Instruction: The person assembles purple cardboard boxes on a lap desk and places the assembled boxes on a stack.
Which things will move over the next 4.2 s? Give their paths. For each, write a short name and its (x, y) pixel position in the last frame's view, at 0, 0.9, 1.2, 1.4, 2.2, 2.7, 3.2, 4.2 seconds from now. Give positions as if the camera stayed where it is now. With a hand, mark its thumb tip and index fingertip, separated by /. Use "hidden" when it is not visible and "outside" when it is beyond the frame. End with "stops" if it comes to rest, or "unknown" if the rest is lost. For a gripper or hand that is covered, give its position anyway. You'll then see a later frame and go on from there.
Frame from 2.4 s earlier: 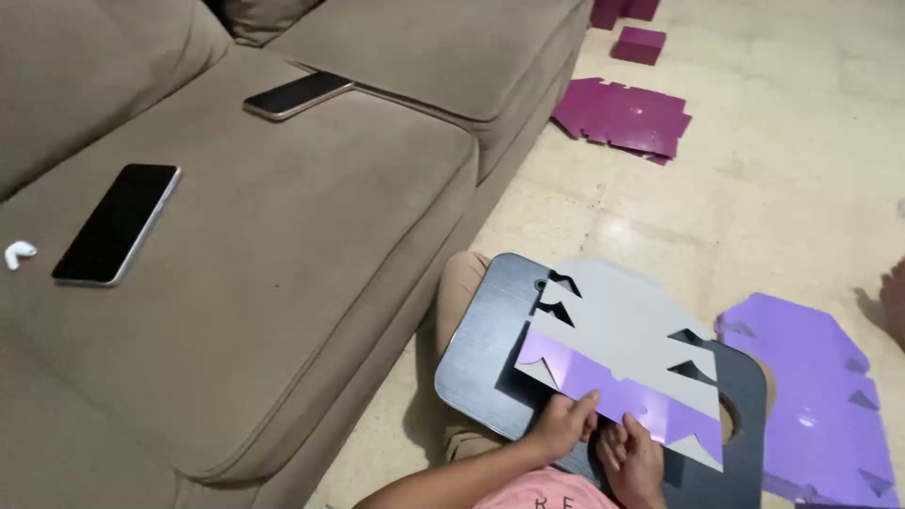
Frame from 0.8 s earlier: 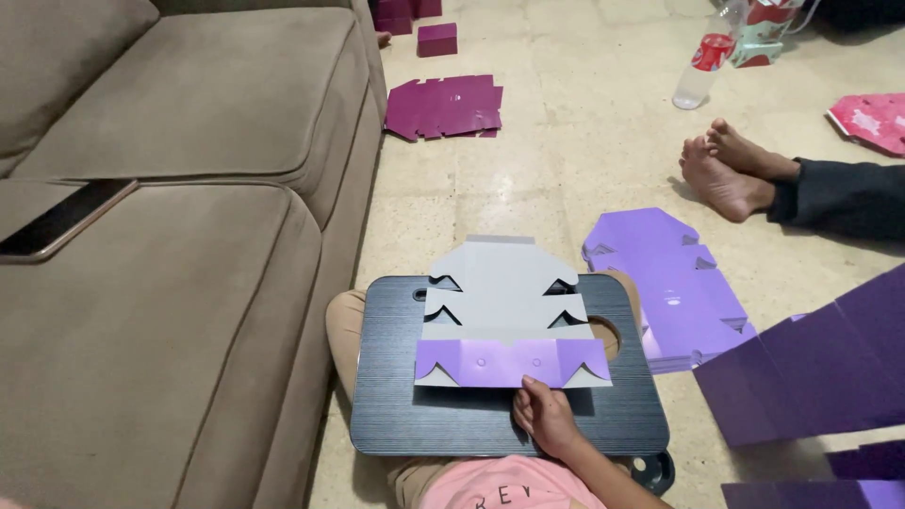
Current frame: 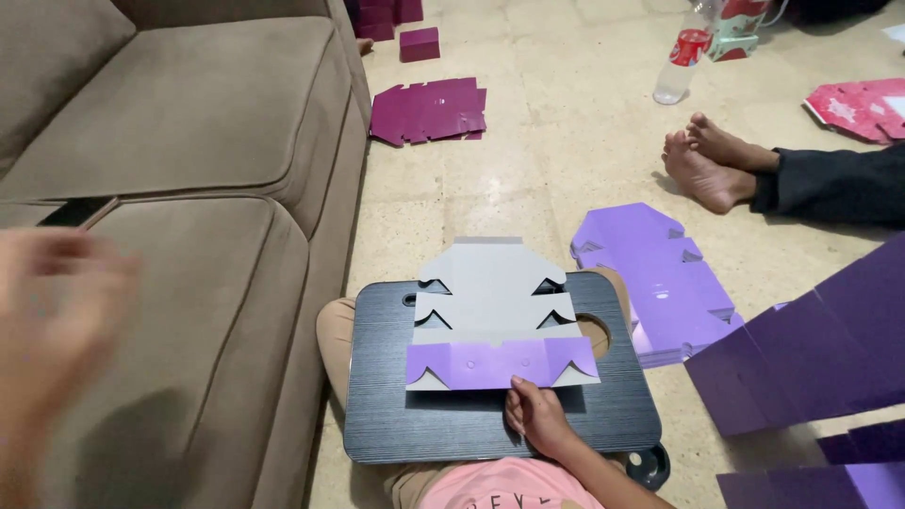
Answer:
purple and grey cardboard box blank: (498, 317) (504, 341) (503, 346) (503, 341) (496, 344) (494, 346) (497, 347) (480, 341)
left hand: (130, 256)/(95, 243) (518, 352)/(510, 363) (500, 344)/(489, 320) (506, 342)/(490, 324) (503, 369)/(482, 327) (502, 372)/(483, 329) (499, 385)/(474, 335) (479, 368)/(482, 362)
right hand: (514, 379)/(516, 407) (517, 395)/(518, 380) (497, 396)/(489, 360) (494, 393)/(488, 357) (502, 370)/(506, 334) (513, 367)/(509, 332) (514, 368)/(521, 328) (526, 378)/(583, 328)

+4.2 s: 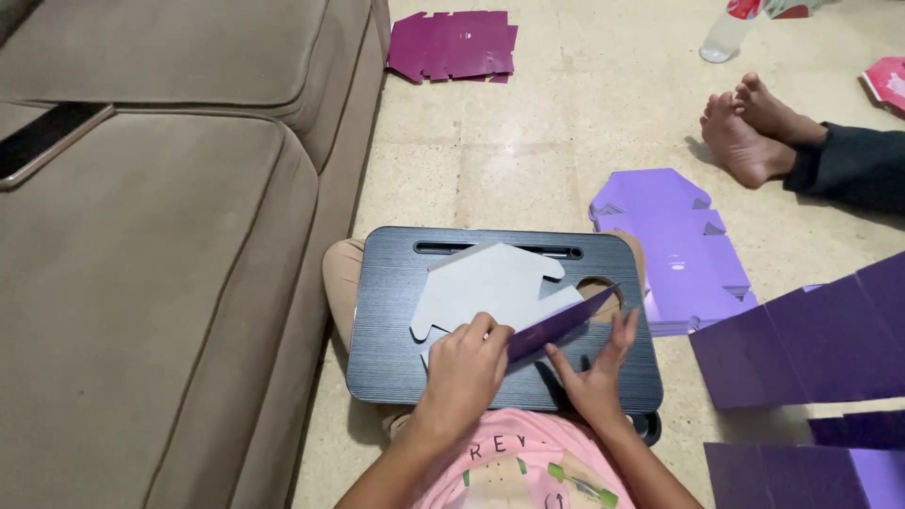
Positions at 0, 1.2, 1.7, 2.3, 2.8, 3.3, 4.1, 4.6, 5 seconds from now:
purple and grey cardboard box blank: (506, 311) (613, 277) (614, 300) (535, 289) (529, 277) (518, 285) (519, 289) (512, 291) (505, 289)
left hand: (503, 340)/(508, 334) (453, 274)/(466, 269) (427, 277)/(460, 287) (442, 287)/(450, 283) (480, 308)/(502, 315) (502, 325)/(502, 362) (497, 324)/(495, 365) (493, 321)/(493, 358) (501, 324)/(505, 361)
right hand: (549, 352)/(619, 309) (625, 394)/(626, 367) (604, 329)/(594, 316) (592, 309)/(574, 313) (572, 292)/(563, 303) (530, 318)/(528, 353) (526, 333)/(525, 359) (530, 332)/(525, 358) (520, 334)/(524, 363)

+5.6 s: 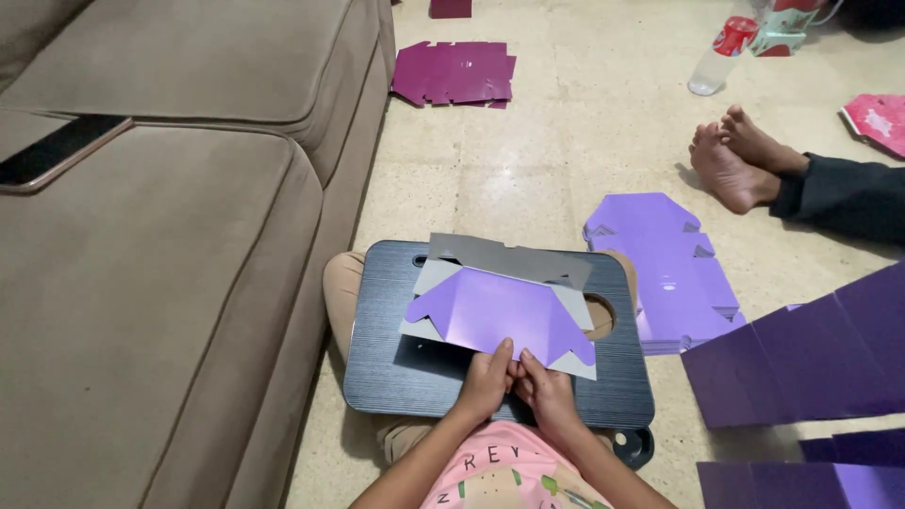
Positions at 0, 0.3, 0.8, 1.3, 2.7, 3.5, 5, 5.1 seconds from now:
purple and grey cardboard box blank: (499, 307) (494, 301) (493, 296) (492, 306) (520, 302) (549, 301) (564, 310) (562, 308)
left hand: (508, 341)/(511, 380) (501, 337)/(502, 375) (509, 338)/(502, 371) (508, 369)/(506, 375) (456, 378)/(473, 353) (429, 303)/(471, 308) (498, 341)/(505, 357) (498, 336)/(504, 351)
right hand: (523, 352)/(527, 380) (528, 352)/(527, 378) (568, 351)/(538, 347) (555, 350)/(552, 326) (468, 440)/(472, 400) (504, 349)/(495, 349) (526, 333)/(512, 354) (528, 331)/(513, 351)

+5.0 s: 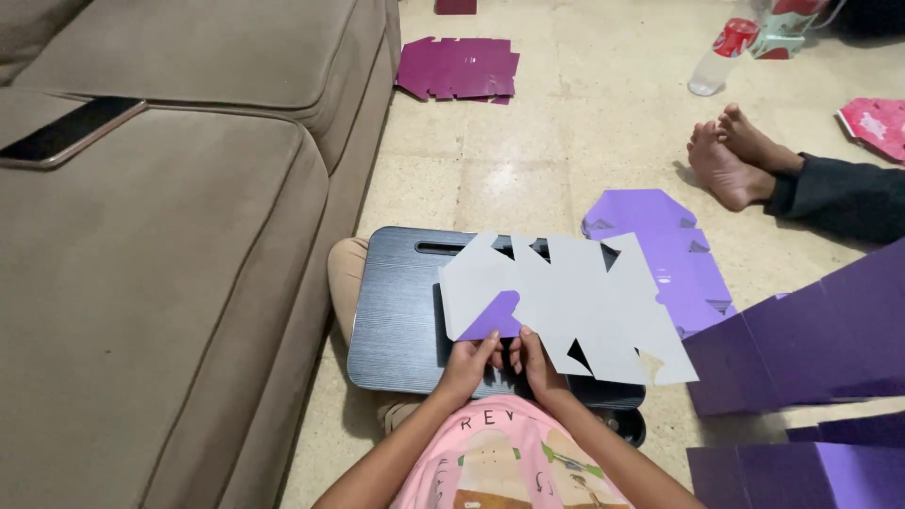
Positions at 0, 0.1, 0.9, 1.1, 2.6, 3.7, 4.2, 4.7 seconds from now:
purple and grey cardboard box blank: (563, 304) (561, 302) (569, 305) (569, 306) (553, 299) (537, 300) (535, 299) (528, 297)
left hand: (497, 333)/(503, 349) (497, 328)/(503, 343) (491, 322)/(503, 346) (487, 317)/(499, 345) (470, 312)/(480, 335) (501, 332)/(506, 351) (524, 336)/(521, 357) (496, 328)/(501, 347)

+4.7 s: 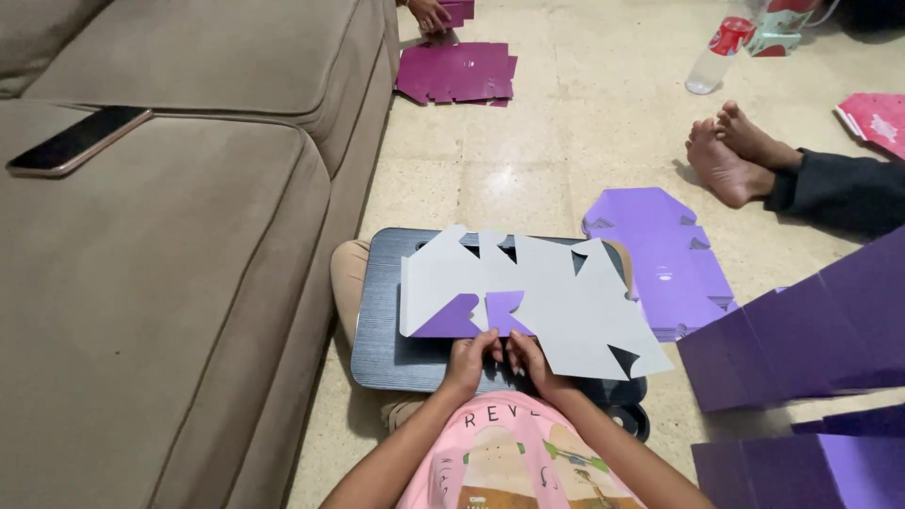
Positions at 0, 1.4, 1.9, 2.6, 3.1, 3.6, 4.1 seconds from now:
purple and grey cardboard box blank: (526, 297) (524, 290) (512, 294) (505, 289) (500, 286) (499, 284) (487, 289)
right hand: (515, 328)/(506, 348) (531, 324)/(523, 335) (511, 338)/(511, 367) (506, 336)/(503, 355) (513, 332)/(504, 352) (525, 326)/(515, 351) (527, 325)/(515, 350)

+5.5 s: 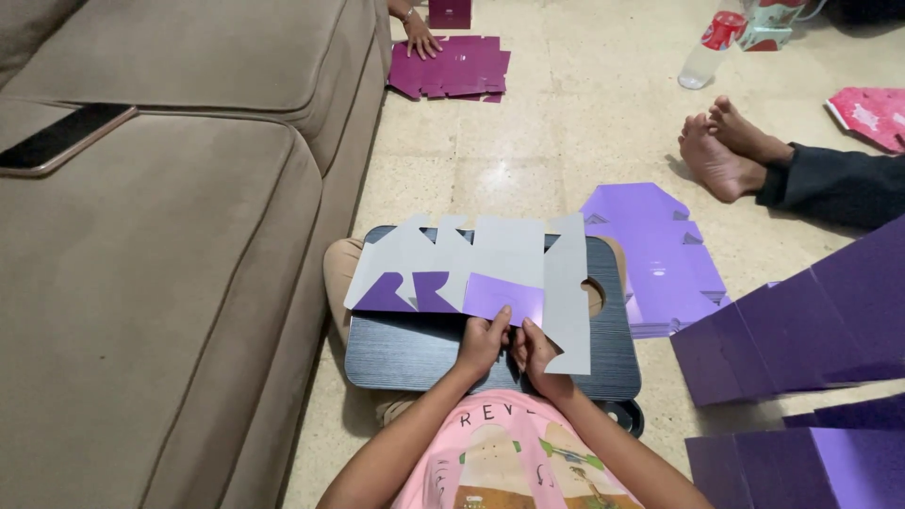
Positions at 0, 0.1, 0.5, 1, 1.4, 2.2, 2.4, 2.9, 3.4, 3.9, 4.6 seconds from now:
purple and grey cardboard box blank: (478, 279) (480, 278) (474, 280) (472, 281) (474, 278) (474, 279) (475, 277) (474, 279) (476, 278) (504, 278) (505, 323)
left hand: (509, 310)/(510, 334) (519, 311)/(516, 334) (512, 309)/(509, 339) (514, 312)/(511, 341) (515, 313)/(513, 340) (512, 311)/(511, 340) (511, 311)/(511, 340) (509, 310)/(509, 339) (508, 309)/(511, 336) (431, 282)/(461, 286) (448, 267)/(467, 304)
right hand: (527, 316)/(516, 341) (530, 315)/(520, 339) (518, 329)/(512, 326) (533, 331)/(535, 359) (540, 324)/(538, 350) (555, 322)/(547, 349) (555, 324)/(546, 351) (569, 332)/(554, 362) (572, 341)/(555, 369) (537, 350)/(516, 358) (490, 383)/(489, 376)

